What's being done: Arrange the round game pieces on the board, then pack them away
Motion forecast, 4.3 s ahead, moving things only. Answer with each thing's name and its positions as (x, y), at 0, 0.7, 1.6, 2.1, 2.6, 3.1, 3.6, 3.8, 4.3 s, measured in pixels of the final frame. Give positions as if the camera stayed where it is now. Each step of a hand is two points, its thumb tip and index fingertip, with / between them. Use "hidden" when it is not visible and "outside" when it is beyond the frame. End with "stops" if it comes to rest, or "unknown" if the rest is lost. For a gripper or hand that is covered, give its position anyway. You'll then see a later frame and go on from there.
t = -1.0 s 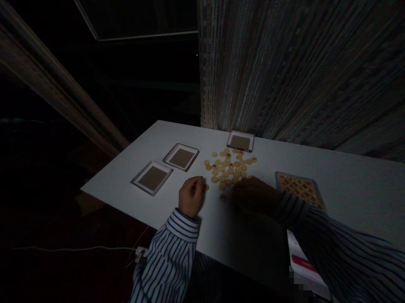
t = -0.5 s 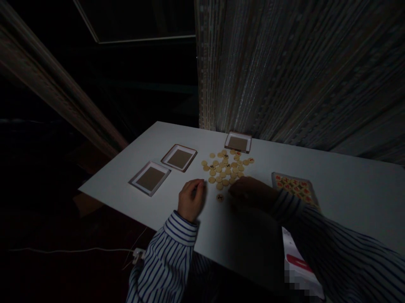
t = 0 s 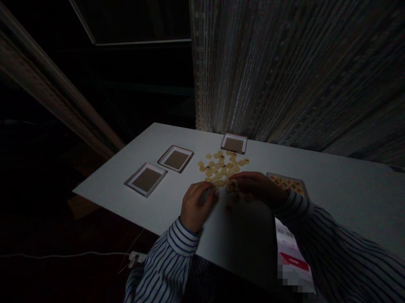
round wooden game piece with dark character: (232, 184) (237, 187) (257, 184) (279, 172) (299, 160) (303, 162) stops
left hand: (213, 191)/(213, 186) (237, 195)/(235, 184) (256, 189)/(255, 179) (278, 178)/(279, 168) (297, 165)/(297, 158) (295, 169)/(299, 161) (298, 164)/(300, 162) (300, 164)/(300, 163) (304, 161)/(300, 159)
right hand: (235, 182)/(229, 181) (240, 186)/(238, 187) (301, 171)/(294, 173) (332, 162)/(321, 166) (327, 160)/(320, 164) (314, 163)/(309, 165) (316, 162)/(307, 164) stops

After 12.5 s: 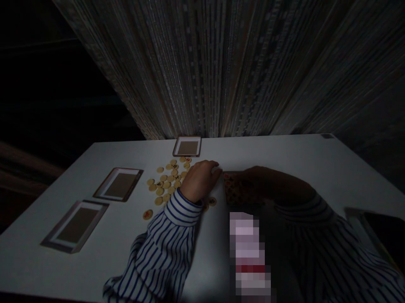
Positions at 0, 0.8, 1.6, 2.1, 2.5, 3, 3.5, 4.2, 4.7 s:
left hand: (220, 171)/(218, 165) (223, 207)/(224, 195) (230, 218)/(232, 202) (231, 219)/(232, 204) (230, 220)/(231, 205) (210, 237)/(214, 225) (180, 238)/(177, 228) (181, 232)/(178, 225) (159, 205)/(161, 197)

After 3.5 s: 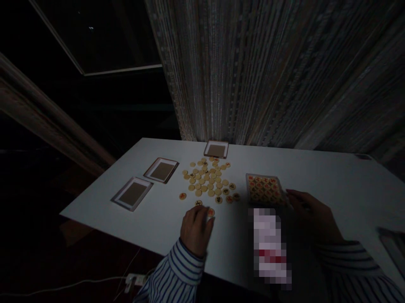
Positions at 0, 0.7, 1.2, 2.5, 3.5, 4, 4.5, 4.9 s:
left hand: (210, 217)/(208, 209) (210, 213)/(209, 207) (198, 186)/(200, 181) (204, 176)/(206, 173) (207, 176)/(208, 173) (215, 181)/(214, 173) (219, 181)/(218, 175) (218, 181)/(219, 175)
right hand: (290, 197)/(285, 193) (285, 198)/(279, 194) (257, 185)/(253, 182) (228, 189)/(227, 186) (226, 180)/(224, 181) (220, 174)/(220, 177) stops

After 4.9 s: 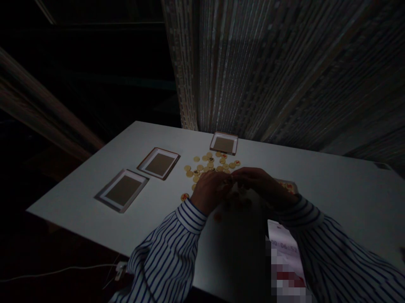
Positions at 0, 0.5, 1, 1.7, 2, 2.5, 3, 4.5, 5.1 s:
round wooden game piece: (230, 179) (229, 176) (230, 177) (238, 176) (239, 177) hidden hidden hidden hidden
round wooden game piece with red character: hidden hidden hidden hidden hidden hidden hidden (202, 187) (190, 184)
left hand: (230, 184)/(231, 177) (230, 184)/(229, 176) (229, 183)/(227, 176) (212, 178)/(214, 174) (201, 185)/(203, 181) (201, 197)/(203, 191) (204, 197)/(204, 190) (203, 191)/(198, 185) (188, 185)/(188, 182)
right hand: (234, 178)/(231, 180) (234, 178)/(230, 175) (235, 184)/(229, 177) (239, 180)/(233, 175) (239, 180)/(236, 178) (236, 181)/(234, 179) (237, 178)/(235, 172) (239, 173)/(236, 169) (231, 176)/(226, 172)

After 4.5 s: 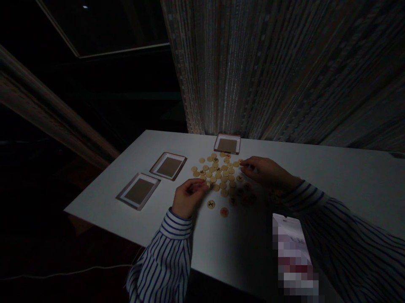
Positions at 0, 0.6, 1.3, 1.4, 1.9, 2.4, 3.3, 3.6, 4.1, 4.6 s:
round wooden game piece with red character: (208, 183) (197, 181) (197, 182) (196, 182) (204, 191) (203, 199) stops
left hand: (209, 187)/(204, 183) (195, 181)/(196, 180) (194, 181)/(193, 182) (193, 181)/(192, 183) (189, 181)/(188, 180) (193, 178)/(194, 175) (196, 167)/(196, 165) (196, 163)/(197, 161) (191, 159)/(191, 155) (193, 160)/(193, 156)
right hand: (242, 170)/(240, 166) (234, 172)/(230, 170) (198, 185)/(196, 180) (197, 185)/(196, 181) (204, 194)/(203, 190) (203, 200)/(203, 198) (213, 184)/(213, 182) (213, 181)/(214, 179) (213, 174)/(212, 175) (195, 167)/(193, 162)

